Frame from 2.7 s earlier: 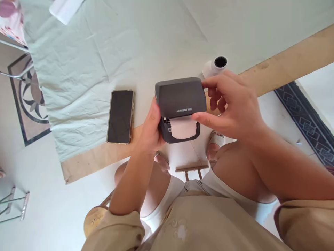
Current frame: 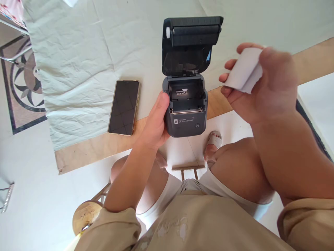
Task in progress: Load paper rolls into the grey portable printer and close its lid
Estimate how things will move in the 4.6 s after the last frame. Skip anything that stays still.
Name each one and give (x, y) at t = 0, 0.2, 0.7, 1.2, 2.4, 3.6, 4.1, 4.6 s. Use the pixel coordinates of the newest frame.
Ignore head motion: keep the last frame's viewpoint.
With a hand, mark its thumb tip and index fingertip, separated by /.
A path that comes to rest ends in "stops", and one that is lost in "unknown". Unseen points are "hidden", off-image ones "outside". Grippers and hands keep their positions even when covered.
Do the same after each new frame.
grey portable printer: (186, 99) (187, 97) (191, 101) (188, 99) (188, 105) (197, 103) (192, 100) (184, 95)
white paper roll with wide black core: (244, 70) (240, 75) (194, 98) (189, 112) (193, 125) (197, 110) (213, 99) (226, 80)
left hand: (167, 88)/(182, 91) (169, 89)/(182, 91) (176, 91)/(185, 89) (189, 110)/(176, 85) (168, 94)/(174, 102) (186, 99)/(191, 93) (181, 98)/(187, 96) (159, 88)/(175, 97)
right hand: (239, 63)/(238, 53) (219, 95)/(223, 63) (201, 99)/(200, 104) (219, 101)/(216, 79) unknown

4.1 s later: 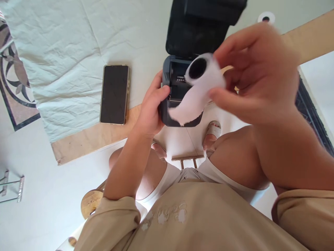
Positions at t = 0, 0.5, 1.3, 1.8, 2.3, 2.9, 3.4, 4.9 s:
grey portable printer: (182, 82) (174, 78) (175, 79) (177, 80) (177, 80) (175, 79) (181, 88) (185, 88)
white paper roll with narrow core: (266, 20) (266, 20) (250, 35) (223, 53) (182, 80) (176, 94) (185, 113) (186, 105)
white paper roll with wide black core: (204, 78) (220, 58) (211, 66) stops
left hand: (169, 80)/(177, 77) (146, 70)/(164, 81) (154, 77)/(164, 85) (158, 78)/(168, 79) (160, 79)/(170, 78) (174, 94)/(167, 81) (177, 97)/(170, 78) (157, 69)/(178, 77)
right hand: (206, 88)/(211, 61) (205, 77)/(209, 58) (239, 57)/(246, 13) unknown

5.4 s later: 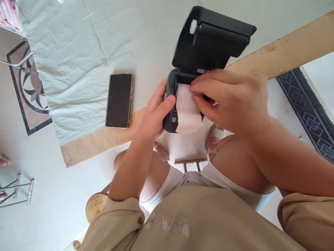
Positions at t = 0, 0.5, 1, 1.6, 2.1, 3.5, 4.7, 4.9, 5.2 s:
grey portable printer: (186, 91) (183, 87) (181, 86) (178, 86) (179, 86) (182, 88) (181, 95) stops
white paper roll with narrow core: (188, 102) (245, 43) (247, 48) (254, 49) stops
white paper roll with wide black core: (210, 70) (210, 70) (210, 70) (210, 68) hidden (184, 102) (186, 115) stops
left hand: (174, 90)/(183, 82) (163, 83)/(176, 83) (158, 82)/(174, 82) (151, 82)/(168, 84) (159, 81)/(172, 82) (180, 102)/(170, 78) (171, 92)/(175, 77) (167, 89)/(176, 75) (167, 88)/(176, 75)
right hand: (195, 96)/(194, 92) (219, 84)/(235, 51) (233, 64)/(245, 40) (205, 82)/(198, 54) unknown

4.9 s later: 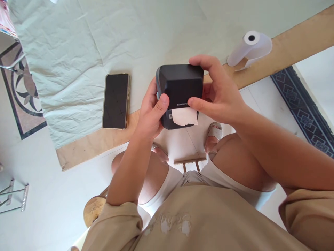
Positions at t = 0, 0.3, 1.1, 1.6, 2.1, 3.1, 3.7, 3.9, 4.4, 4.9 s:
grey portable printer: (180, 96) (179, 96) (176, 92) (175, 93) (179, 90) (170, 80) (169, 83) (171, 83) (170, 84) (174, 85)
white paper roll with narrow core: (247, 47) (247, 47) (247, 47) (247, 47) (247, 47) (247, 47) (247, 47) (235, 47) (253, 38) hidden
white paper roll with wide black core: (185, 116) (184, 117) (180, 112) (178, 110) (184, 100) (228, 54) (208, 71) stops
left hand: (163, 88)/(172, 74) (163, 87)/(172, 74) (151, 78)/(167, 82) (150, 76)/(170, 83) (172, 89)/(175, 78) (149, 80)/(164, 80) (144, 83)/(160, 84) (150, 84)/(163, 85) (147, 82)/(163, 83) (158, 83)/(168, 85)
right hand: (185, 103)/(183, 65) (185, 103)/(184, 65) (185, 98)/(187, 54) (184, 93)/(200, 56) (187, 85)/(188, 83) (205, 73)/(214, 57) (230, 56)/(240, 15) (227, 60)/(227, 38) (257, 30)/(258, 25) (254, 52)/(270, 4)

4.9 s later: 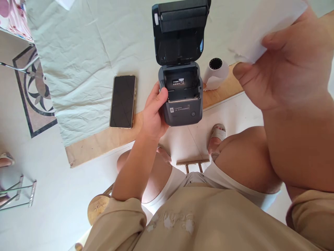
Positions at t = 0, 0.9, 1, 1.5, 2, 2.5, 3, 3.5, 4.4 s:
grey portable printer: (181, 86) (181, 88) (181, 88) (185, 90) (186, 88) (186, 93) (187, 95) (187, 91) (191, 89)
white paper roll with narrow core: (266, 29) hidden hidden (194, 77) (190, 102) (189, 113) (190, 117) (188, 112) (194, 97)
left hand: (165, 83)/(174, 85) (172, 84)/(176, 82) (171, 84)/(176, 81) (173, 85)/(176, 81) (188, 102)/(174, 75) (186, 106)/(169, 69) (183, 102)/(181, 86) (163, 80)/(176, 82) (179, 90)/(184, 85)

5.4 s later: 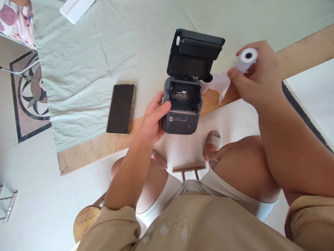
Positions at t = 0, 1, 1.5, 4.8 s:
grey portable printer: (184, 97) (182, 98) (183, 98) (179, 104)
white paper roll with narrow core: (244, 61) (241, 64) (239, 66) (239, 66)
white paper roll with wide black core: (208, 82) (231, 62) (187, 89) (180, 123)
left hand: (169, 100)/(176, 93) (168, 99)/(175, 95) (172, 99)/(177, 94) (169, 98)/(171, 97)
right hand: (229, 73)/(236, 58) (221, 76)/(239, 51) (190, 96)/(179, 71) unknown

